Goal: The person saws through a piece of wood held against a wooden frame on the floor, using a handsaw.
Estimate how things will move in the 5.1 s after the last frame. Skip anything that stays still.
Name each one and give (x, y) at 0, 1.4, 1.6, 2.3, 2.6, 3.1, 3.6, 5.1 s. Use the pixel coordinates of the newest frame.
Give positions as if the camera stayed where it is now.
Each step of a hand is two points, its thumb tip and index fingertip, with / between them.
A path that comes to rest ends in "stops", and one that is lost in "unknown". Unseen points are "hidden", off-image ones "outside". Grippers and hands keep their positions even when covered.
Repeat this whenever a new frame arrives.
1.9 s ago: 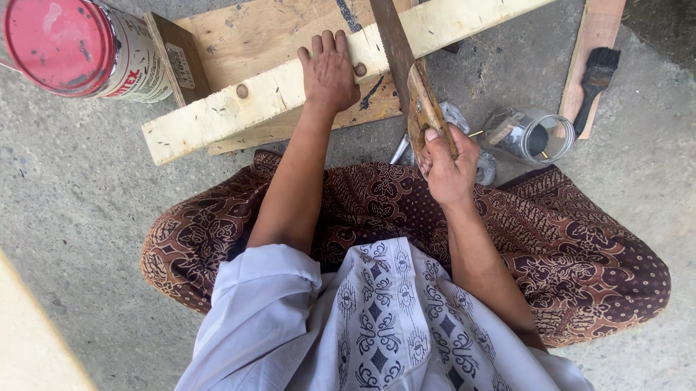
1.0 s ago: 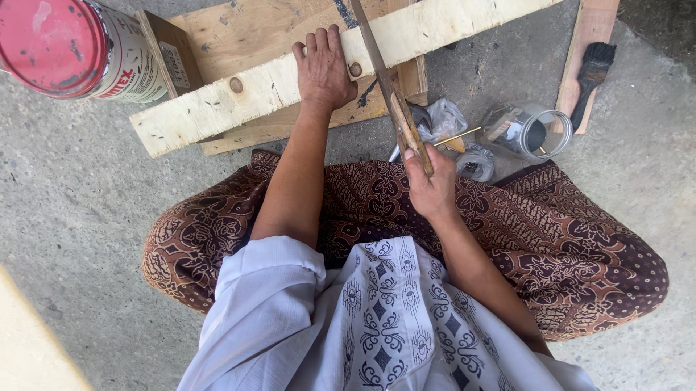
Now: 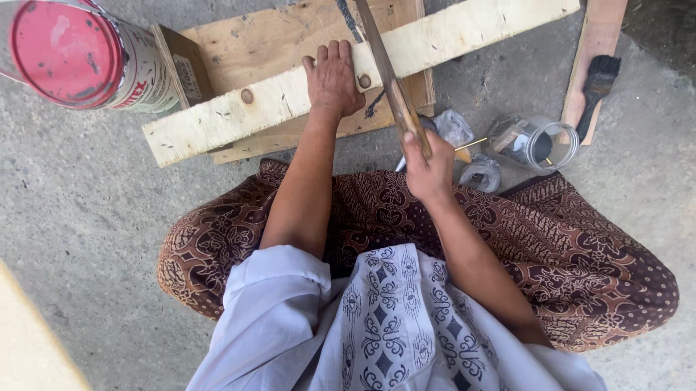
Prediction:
handsaw with wooden handle: (390, 81) (396, 94) (410, 122) (394, 74) (408, 114) (404, 102) (391, 86) (391, 70)
long wooden plank: (359, 71) (355, 65) (354, 63) (355, 62) (352, 55) (358, 61) stops
right hand: (408, 131)/(408, 151) (416, 156)/(417, 172) (437, 202)/(432, 215) (409, 124)/(410, 142) (434, 195)/(431, 199) (426, 174)/(426, 185) (410, 150)/(412, 164) (408, 128)/(408, 137)

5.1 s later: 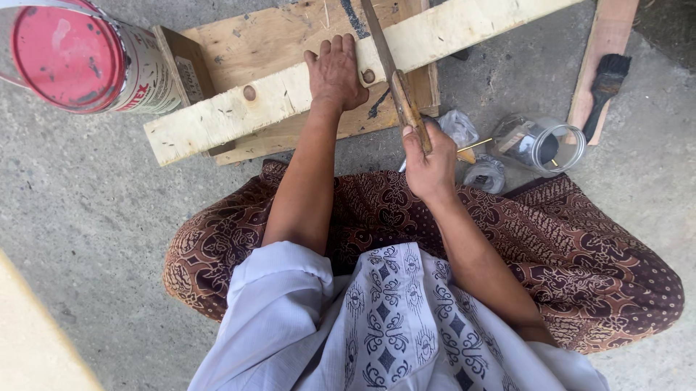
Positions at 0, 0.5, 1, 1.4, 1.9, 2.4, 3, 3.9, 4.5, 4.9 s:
handsaw with wooden handle: (393, 76) (397, 77) (396, 90) (494, 57) (458, 75) (424, 88) (391, 86) (391, 104) (389, 87) (406, 107)
long wooden plank: (361, 65) (365, 70) (366, 69) (354, 64) (351, 81) (345, 78) (354, 67) (355, 65) (333, 59) (357, 65)
left hand: (359, 94)/(345, 43) (359, 98)/(348, 47) (363, 100)/(352, 50) (354, 84)/(343, 65) (354, 75)/(339, 63) (364, 64)/(344, 58) (356, 95)/(333, 42) (348, 93)/(333, 43) (346, 87)/(325, 45) (359, 97)/(349, 52)
right hand: (410, 134)/(409, 142) (412, 127)/(415, 144) (409, 146)/(408, 155) (467, 114)/(472, 123) (448, 126)/(450, 134) (427, 142)/(433, 151) (414, 143)/(413, 152) (413, 176)/(413, 188) (421, 150)/(422, 164) (433, 178)/(430, 180)

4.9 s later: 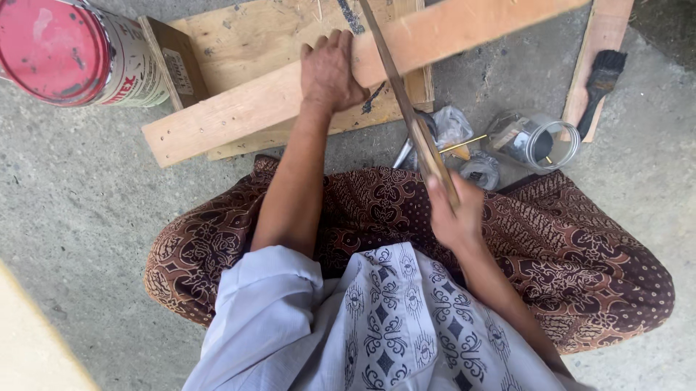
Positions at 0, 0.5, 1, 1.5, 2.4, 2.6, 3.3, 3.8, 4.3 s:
handsaw with wooden handle: (406, 106) (405, 124) (401, 128) (393, 99) (394, 93) (400, 129) (410, 136) (412, 140) (404, 127)
long wooden plank: (357, 63) (353, 64) (357, 71) (357, 71) (355, 62) (353, 69) (358, 67) (351, 61) (340, 54)
left hand: (359, 95)/(349, 50) (344, 93)/(333, 50) (353, 98)/(338, 47) (352, 101)/(341, 50) (355, 95)/(341, 51) (353, 94)/(337, 49) (355, 95)/(344, 53) (348, 86)/(334, 37) (339, 83)/(322, 31)
right hand: (431, 179)/(428, 180) (436, 208)/(432, 209) (432, 208)/(429, 207) (414, 167)/(410, 179) (410, 153)/(410, 168) (431, 212)/(430, 219) (443, 230)/(439, 239) (450, 223)/(450, 231) (440, 210)/(442, 220)

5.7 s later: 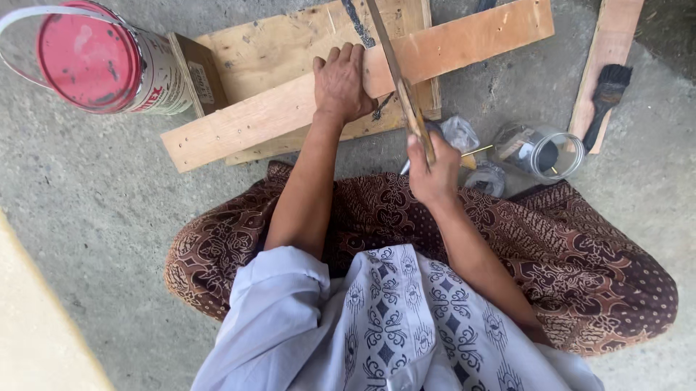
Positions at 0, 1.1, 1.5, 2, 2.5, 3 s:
handsaw with wooden handle: (400, 85) (476, 115) (507, 75) (510, 70) (530, 61) (530, 61)
long wooden plank: (364, 78) (276, 112) (301, 103) (371, 84) (427, 99) (343, 96)
short wooden plank offcut: hidden (472, 57) (472, 57) (472, 57) (459, 29) (575, 14)
left hand: (373, 111)/(358, 66) (351, 69)/(330, 26) (382, 80)/(377, 15) (444, 104)/(454, 0) (420, 135)/(431, 64) (443, 114)/(441, 102)
right hand: (412, 143)/(413, 158) (471, 198)/(466, 193) (449, 123)/(466, 126) (429, 121)/(448, 88) (463, 76)/(457, 72) (459, 87)/(461, 56)

